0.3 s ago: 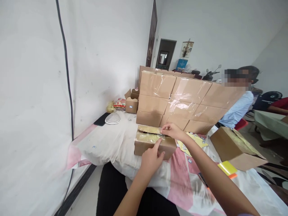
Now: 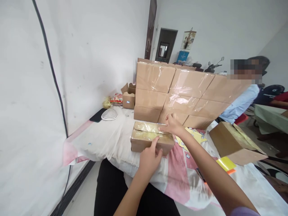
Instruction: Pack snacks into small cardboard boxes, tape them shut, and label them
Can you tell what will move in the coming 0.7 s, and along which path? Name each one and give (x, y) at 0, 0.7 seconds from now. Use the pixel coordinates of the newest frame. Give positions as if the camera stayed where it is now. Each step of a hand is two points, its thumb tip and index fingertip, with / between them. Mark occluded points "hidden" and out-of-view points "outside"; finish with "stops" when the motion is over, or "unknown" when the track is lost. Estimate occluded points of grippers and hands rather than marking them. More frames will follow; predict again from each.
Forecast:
left hand: (161, 150)/(158, 138) (173, 172)/(176, 174)
right hand: (162, 127)/(165, 120) (193, 146)/(191, 143)

